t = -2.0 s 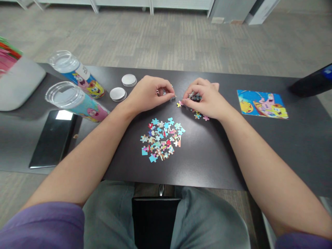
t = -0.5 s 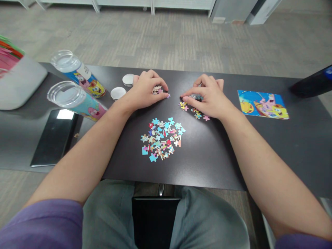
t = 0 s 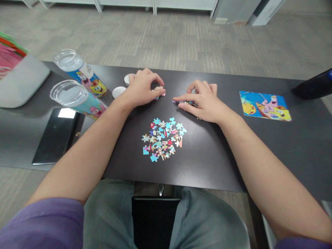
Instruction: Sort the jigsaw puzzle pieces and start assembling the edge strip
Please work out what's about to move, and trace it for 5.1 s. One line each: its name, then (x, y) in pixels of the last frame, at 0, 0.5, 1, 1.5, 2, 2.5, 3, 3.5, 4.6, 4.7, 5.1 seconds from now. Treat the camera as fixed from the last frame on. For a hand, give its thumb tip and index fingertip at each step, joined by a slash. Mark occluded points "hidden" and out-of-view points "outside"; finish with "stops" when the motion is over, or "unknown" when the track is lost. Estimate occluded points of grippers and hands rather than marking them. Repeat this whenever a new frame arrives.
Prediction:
pink puzzle piece: hidden hidden (167, 100) (176, 105) hidden hidden hidden hidden hidden hidden hidden
pale pink puzzle piece: hidden hidden hidden hidden hidden (163, 85) (180, 96) (174, 107) stops
blue, red and white puzzle piece: hidden hidden hidden hidden hidden hidden hidden hidden (156, 91) (156, 91) (166, 104)
left hand: (165, 93)/(161, 87) (169, 99)/(163, 93) (168, 99)/(165, 90) (168, 92)/(163, 82) (171, 106)/(166, 85) (167, 89)/(159, 87) (185, 103)/(176, 97) (169, 97)/(170, 95) (162, 100)/(154, 92) (162, 97)/(155, 92) (163, 91)/(162, 90)
right hand: (174, 107)/(177, 102) (179, 98)/(184, 98) (180, 96)/(181, 96) (178, 104)/(175, 103) (181, 101)/(179, 103) (179, 102)/(179, 101) (179, 96)/(180, 97) (176, 107)/(177, 109) (178, 103)/(175, 99) stops

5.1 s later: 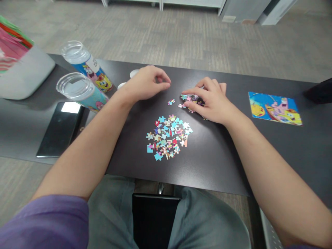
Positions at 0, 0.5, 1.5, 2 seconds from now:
turquoise puzzle piece: hidden (161, 87) (169, 87) (170, 94)
left hand: (170, 89)/(168, 88) (161, 91)/(156, 87) (170, 92)/(172, 84) (164, 91)/(162, 85)

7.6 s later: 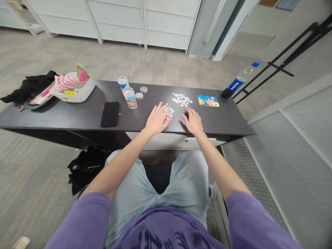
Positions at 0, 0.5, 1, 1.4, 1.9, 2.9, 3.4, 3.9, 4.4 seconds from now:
left hand: (169, 118)/(169, 107) (165, 112)/(166, 106) (154, 116)/(148, 103) (150, 119)/(141, 107) (146, 113)/(143, 105) (153, 114)/(144, 104) stops
right hand: (183, 115)/(182, 108) (184, 114)/(183, 109) (183, 114)/(182, 111) (181, 116)/(182, 111) (180, 116)/(182, 110) (177, 118)/(180, 110) (176, 120)/(180, 108) stops

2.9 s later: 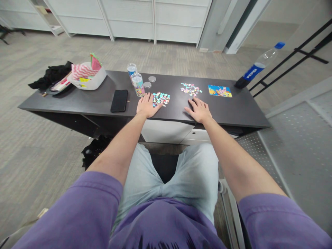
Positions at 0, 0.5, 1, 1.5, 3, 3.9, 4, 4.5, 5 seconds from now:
right hand: (185, 107)/(188, 100) (184, 109)/(188, 98) (183, 110)/(185, 100) (183, 110)/(187, 98) (183, 109)/(184, 100) (177, 92)/(179, 87) (178, 92)/(180, 86) (176, 96)/(175, 89) (178, 94)/(178, 84)

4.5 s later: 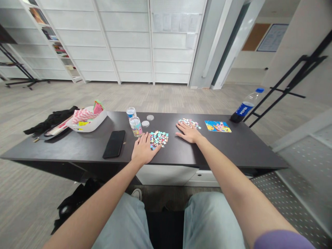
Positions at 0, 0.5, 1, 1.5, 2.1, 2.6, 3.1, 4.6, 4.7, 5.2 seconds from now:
left hand: (159, 144)/(151, 133) (159, 144)/(150, 134) (159, 144)/(153, 132) (158, 144)/(150, 133) (158, 144)/(151, 133) (160, 144)/(152, 132) (169, 143)/(157, 130) (153, 147)/(154, 144) (152, 147)/(153, 144) (159, 148)/(157, 148)
right hand: (175, 133)/(173, 126) (176, 132)/(176, 121) (168, 154)/(168, 132) unknown

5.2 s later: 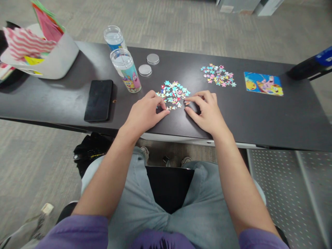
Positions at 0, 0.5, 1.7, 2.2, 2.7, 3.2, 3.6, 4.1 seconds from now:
cream patterned puzzle piece: (170, 109) (169, 111) (172, 115) (172, 115) (172, 115) (172, 115) (176, 108) hidden
left hand: (165, 112)/(163, 111) (165, 111)/(165, 110) (167, 112)/(168, 109) (164, 110)/(164, 110) (165, 112)/(166, 108) (168, 116)/(169, 111) (172, 110)/(173, 107) (164, 115)/(162, 111)
right hand: (187, 108)/(183, 102) (186, 109)/(178, 104) (183, 112)/(175, 107) (184, 111)/(178, 105) (187, 110)/(181, 105) (187, 109)/(182, 105) (185, 110)/(179, 103) (183, 112)/(177, 103)

